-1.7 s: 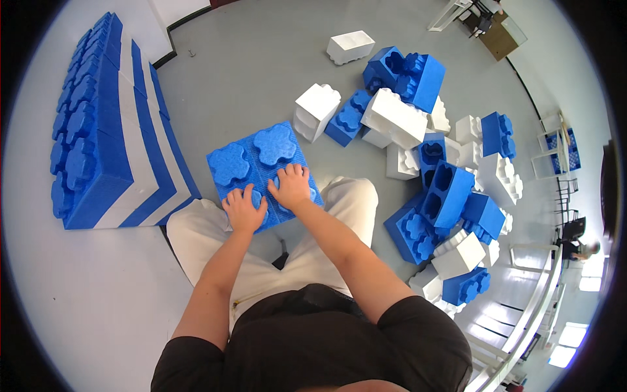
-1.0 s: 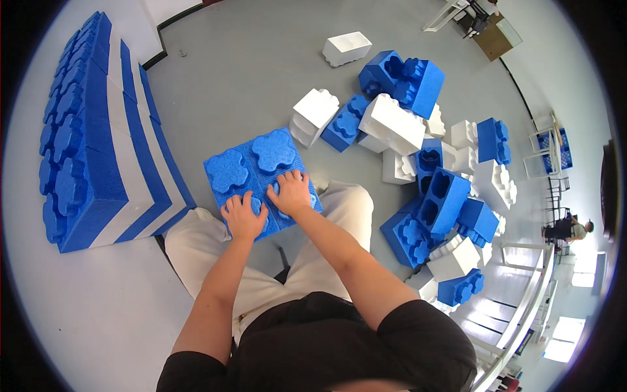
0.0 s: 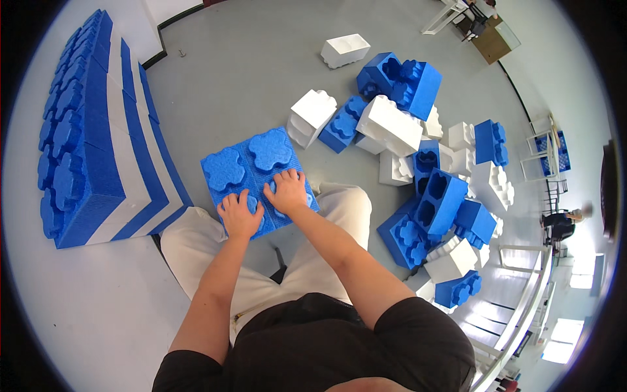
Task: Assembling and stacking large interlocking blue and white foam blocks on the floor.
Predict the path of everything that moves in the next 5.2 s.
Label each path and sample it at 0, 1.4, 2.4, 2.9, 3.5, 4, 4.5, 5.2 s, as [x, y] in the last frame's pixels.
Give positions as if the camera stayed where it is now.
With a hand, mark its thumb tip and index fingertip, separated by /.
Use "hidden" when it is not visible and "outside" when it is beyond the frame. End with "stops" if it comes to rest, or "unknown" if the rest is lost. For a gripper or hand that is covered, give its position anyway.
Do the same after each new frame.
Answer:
white foam block: [311, 117] [311, 117] [311, 117] [311, 117] [303, 127] [306, 140] [309, 144] [321, 122]
right hand: [266, 187]/[277, 181] [265, 187]/[276, 180] [270, 184]/[277, 173] [310, 146]/[319, 128] [307, 136]/[319, 116] [320, 136]/[335, 138] [323, 127]/[332, 144] [332, 114]/[348, 119]

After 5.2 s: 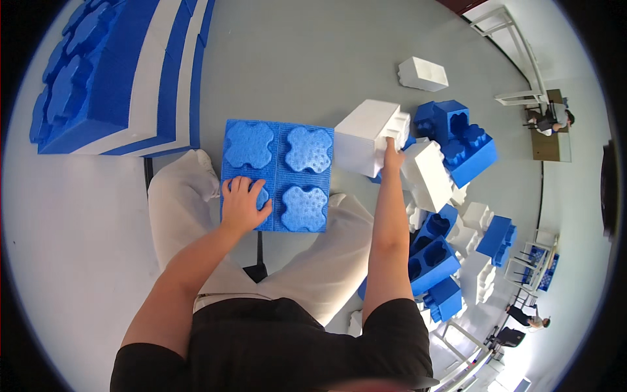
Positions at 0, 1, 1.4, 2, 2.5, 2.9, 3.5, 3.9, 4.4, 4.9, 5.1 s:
white foam block: [370, 137] [291, 127] [294, 129] [284, 133] [283, 133] [284, 133] [283, 134] [285, 135] [280, 137] stops
left hand: [268, 203]/[262, 182] [214, 122]/[225, 118] [230, 136]/[226, 114] [243, 74]/[224, 46] [251, 81]/[236, 65] [250, 80]/[235, 71] [247, 84]/[233, 78] [248, 89]/[239, 81] [241, 98]/[237, 89] [243, 100]/[238, 91] [244, 102]/[240, 92]
right hand: [387, 139]/[396, 151] [338, 132]/[361, 109] [347, 147]/[374, 127] [334, 102]/[367, 87] [313, 96]/[336, 100] [319, 86]/[339, 96] [322, 87]/[338, 89] [328, 89]/[340, 95] [321, 95]/[335, 99] [319, 98]/[336, 94] [317, 100]/[335, 96]

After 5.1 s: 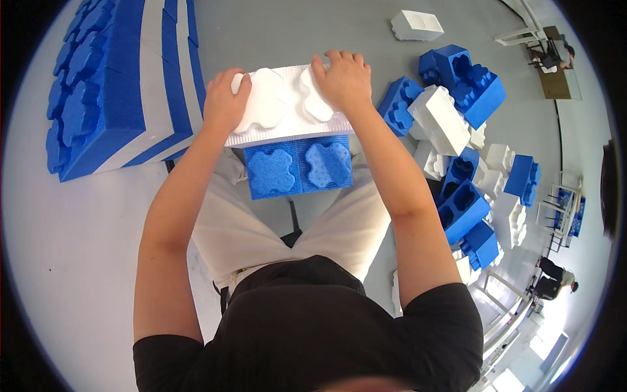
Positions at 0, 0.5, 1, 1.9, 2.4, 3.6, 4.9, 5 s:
white foam block: [289, 105] [289, 104] [295, 105] [304, 105] [300, 105] [309, 115] stops
left hand: [248, 79]/[242, 72] [245, 81]/[240, 76] [253, 82]/[245, 75] [263, 75]/[257, 70] [262, 71]/[256, 75] [279, 73]/[272, 73] stops
right hand: [314, 62]/[331, 55] [314, 62]/[332, 53] [323, 63]/[342, 51] [356, 52]/[357, 64] [344, 55]/[347, 69] [351, 74]/[362, 80] [355, 63]/[358, 76] [355, 63]/[357, 75]

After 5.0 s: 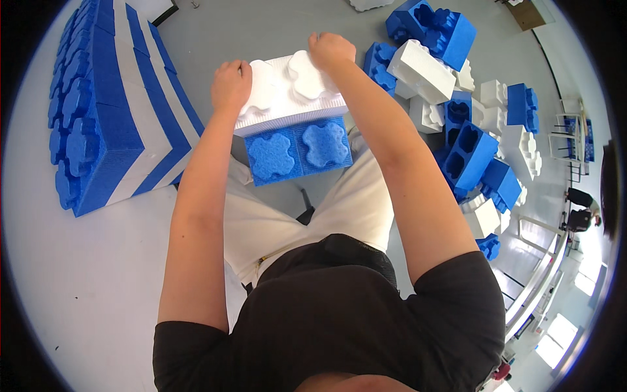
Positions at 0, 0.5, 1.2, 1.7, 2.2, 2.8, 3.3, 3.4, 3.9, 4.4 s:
white foam block: [286, 92] [284, 88] [275, 88] [277, 92] [269, 100] [262, 93] [256, 87] [257, 89] [262, 94] [262, 94]
left hand: [244, 64]/[242, 67] [242, 59]/[239, 62] [235, 60]/[231, 61] [235, 66]/[233, 67] [224, 83]/[223, 83] [218, 77]/[217, 78] [213, 69]/[211, 72] [214, 71]/[212, 73] [217, 77]/[215, 78] [216, 76]/[214, 78]
right hand: [312, 36]/[321, 47] [311, 33]/[318, 43] [303, 33]/[308, 44] [305, 35]/[308, 44] [290, 33]/[296, 40] [284, 28]/[291, 34] [277, 25]/[282, 35] [277, 25]/[283, 35] [276, 31]/[286, 39] [266, 39]/[285, 41]

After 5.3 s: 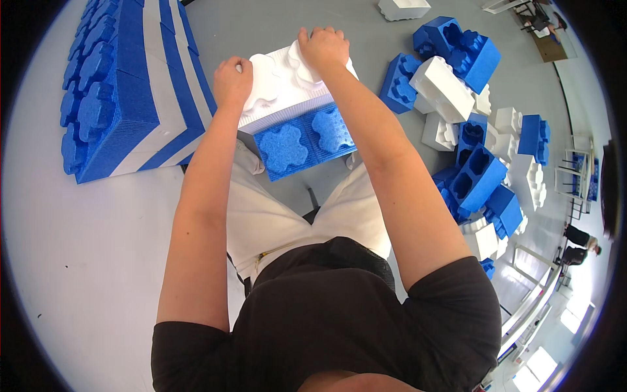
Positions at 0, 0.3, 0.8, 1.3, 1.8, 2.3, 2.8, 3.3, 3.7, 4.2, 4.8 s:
white foam block: [289, 86] [289, 86] [287, 85] [287, 85] [286, 90] [288, 89] [301, 80] [282, 91] [281, 93] [291, 80] [289, 81]
white foam block: [443, 89] [443, 89] [443, 89] [443, 89] [443, 89] [443, 89] [443, 89] [443, 90] [441, 90] [432, 112] [382, 72]
right hand: [302, 32]/[317, 37] [302, 33]/[317, 38] [300, 33]/[314, 38] [300, 33]/[315, 38] [301, 34]/[315, 39] [299, 35]/[311, 39] [396, 83]/[394, 90] [427, 89]/[421, 96] [433, 87]/[429, 89] [428, 120]/[425, 120] [377, 144]/[377, 119]

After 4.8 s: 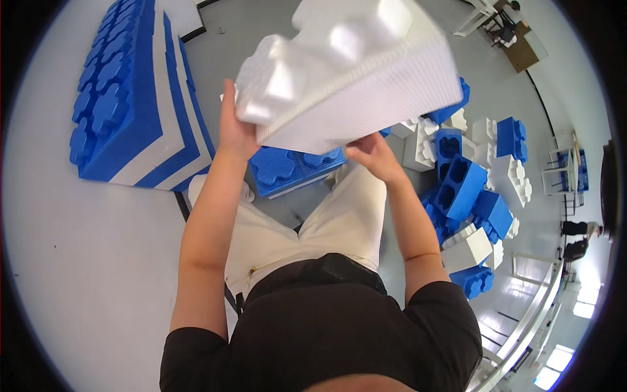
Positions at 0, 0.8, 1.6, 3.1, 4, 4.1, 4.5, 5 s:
white foam block: [277, 101] [274, 95] [274, 95] [272, 92] [271, 86] stops
white foam block: [348, 78] [287, 155] [297, 154] [284, 130] [278, 92] [276, 92] [280, 99] [281, 89]
left hand: [226, 84]/[264, 76] [242, 160]/[226, 143] [250, 120]/[237, 103] [260, 112]/[249, 100] [270, 115]/[263, 102] [265, 115]/[259, 103] [258, 116]/[249, 103] [254, 117]/[247, 104]
right hand: [351, 141]/[350, 123] [310, 185]/[295, 181] [342, 109]/[341, 94] [288, 85]/[296, 75] [298, 88]/[305, 82] [295, 91]/[301, 84] [289, 93]/[295, 85] [285, 97]/[290, 83]

